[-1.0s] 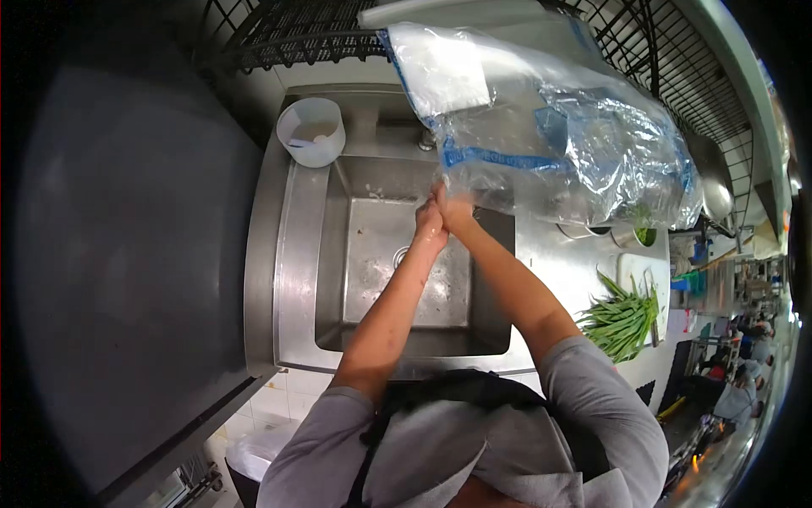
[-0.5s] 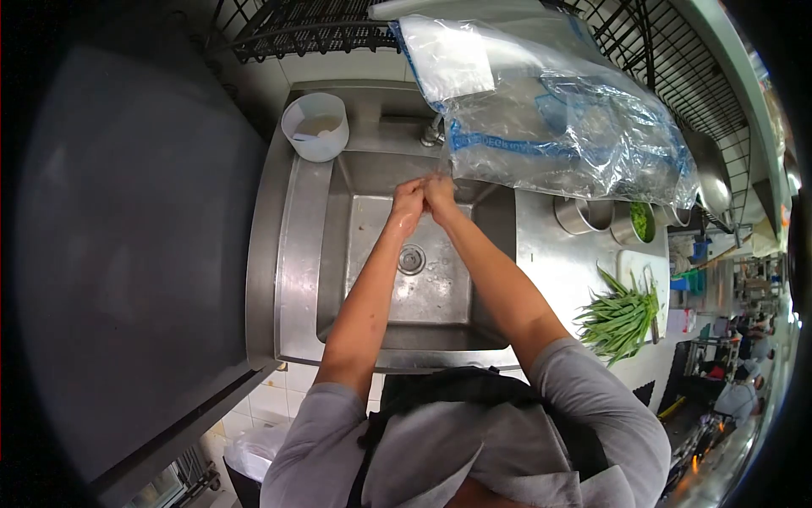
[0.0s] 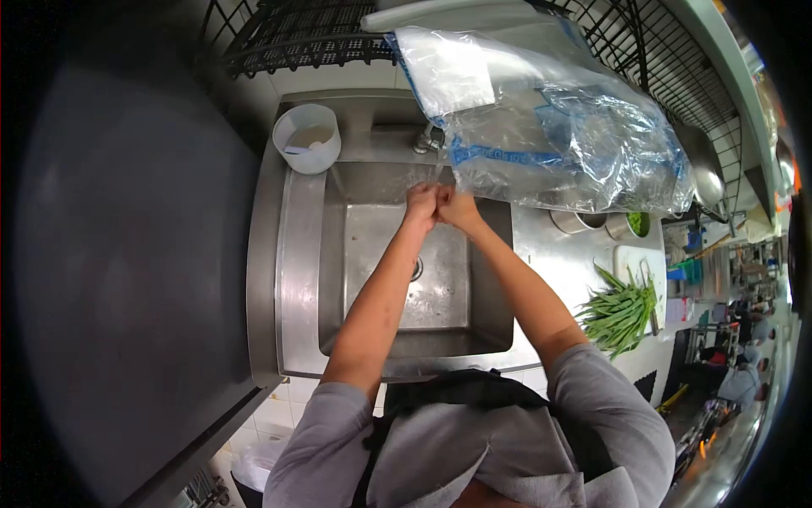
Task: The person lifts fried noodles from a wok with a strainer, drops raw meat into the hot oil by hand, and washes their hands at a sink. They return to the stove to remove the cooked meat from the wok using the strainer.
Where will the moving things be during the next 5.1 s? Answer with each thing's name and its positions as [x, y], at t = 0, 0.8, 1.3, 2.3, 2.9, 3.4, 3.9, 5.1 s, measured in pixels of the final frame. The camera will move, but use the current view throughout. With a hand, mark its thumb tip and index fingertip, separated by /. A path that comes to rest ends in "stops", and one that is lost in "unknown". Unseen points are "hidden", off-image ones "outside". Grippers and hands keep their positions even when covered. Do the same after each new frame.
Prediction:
metal tongs: hidden hidden hidden hidden outside outside [685, 467] [688, 451]
left hand: [438, 187]/[440, 185] [393, 280]/[393, 280] [557, 312]/[559, 305] [676, 403]/[674, 402] [674, 374]/[672, 373] [692, 409]/[692, 407] [687, 454]/[685, 452] [704, 439]/[703, 440]
right hand: [431, 199]/[430, 193] [497, 238]/[498, 236] [612, 422]/[612, 420] [562, 458]/[561, 459] outside outside [688, 463]/[685, 468] [693, 443]/[689, 447]

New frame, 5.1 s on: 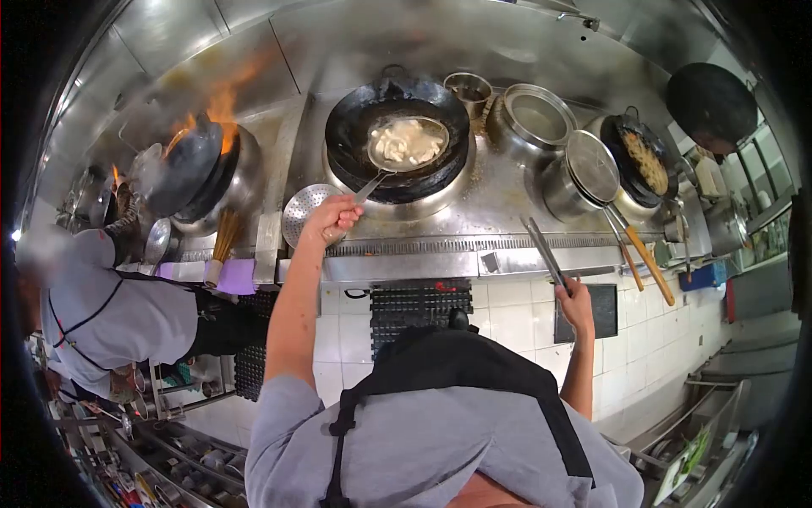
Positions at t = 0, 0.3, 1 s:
wire mesh strainer with metal handle: [406, 145] [381, 137] [374, 133]
metal tongs: [547, 255] [479, 174] [419, 117]
right hand: [557, 289]/[562, 277] [510, 208]/[514, 193] [443, 137]/[442, 135]

